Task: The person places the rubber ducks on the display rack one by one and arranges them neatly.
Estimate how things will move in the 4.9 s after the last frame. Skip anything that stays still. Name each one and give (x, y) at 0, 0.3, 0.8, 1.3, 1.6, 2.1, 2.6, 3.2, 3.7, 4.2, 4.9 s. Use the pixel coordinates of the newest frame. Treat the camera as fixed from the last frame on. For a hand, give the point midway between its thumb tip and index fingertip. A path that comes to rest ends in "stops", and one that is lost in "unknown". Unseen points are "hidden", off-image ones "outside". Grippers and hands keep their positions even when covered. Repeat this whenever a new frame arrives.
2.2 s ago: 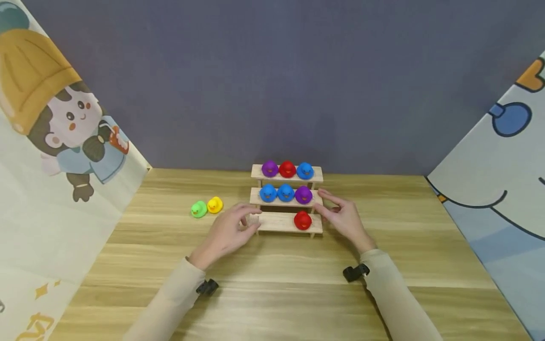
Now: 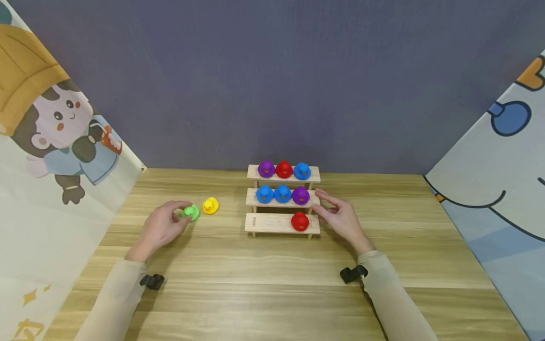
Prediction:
green rubber duck: (192, 212) (193, 212) (203, 217) (216, 219) (226, 216) (241, 217) (255, 218) (268, 220) (278, 221) (282, 220) (282, 220)
left hand: (190, 213) (191, 213) (205, 216) (220, 220) (230, 217) (245, 218) (260, 219) (274, 221) (283, 222) (288, 222) (288, 222)

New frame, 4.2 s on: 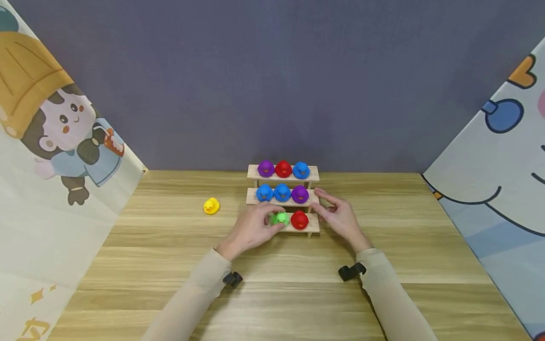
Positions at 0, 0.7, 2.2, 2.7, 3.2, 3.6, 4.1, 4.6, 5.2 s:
yellow rubber duck: (211, 206) (211, 206) (211, 205) (211, 205) (212, 207) (211, 207) (211, 208) (212, 209) (224, 211)
left hand: (287, 220) (288, 220) (209, 207) (208, 207) (209, 208) (210, 209) (211, 209) (212, 210) (225, 212)

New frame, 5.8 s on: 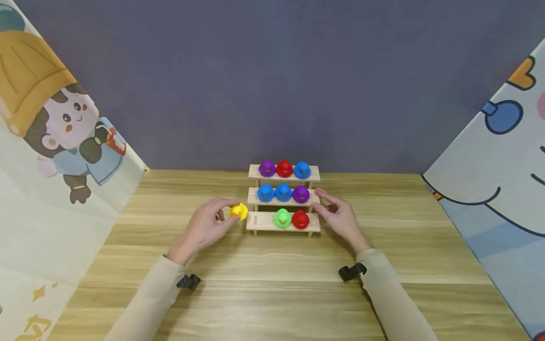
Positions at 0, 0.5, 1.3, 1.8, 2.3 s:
yellow rubber duck: (240, 211) (252, 216) (265, 217) stops
left hand: (241, 213) (254, 217) (268, 219) stops

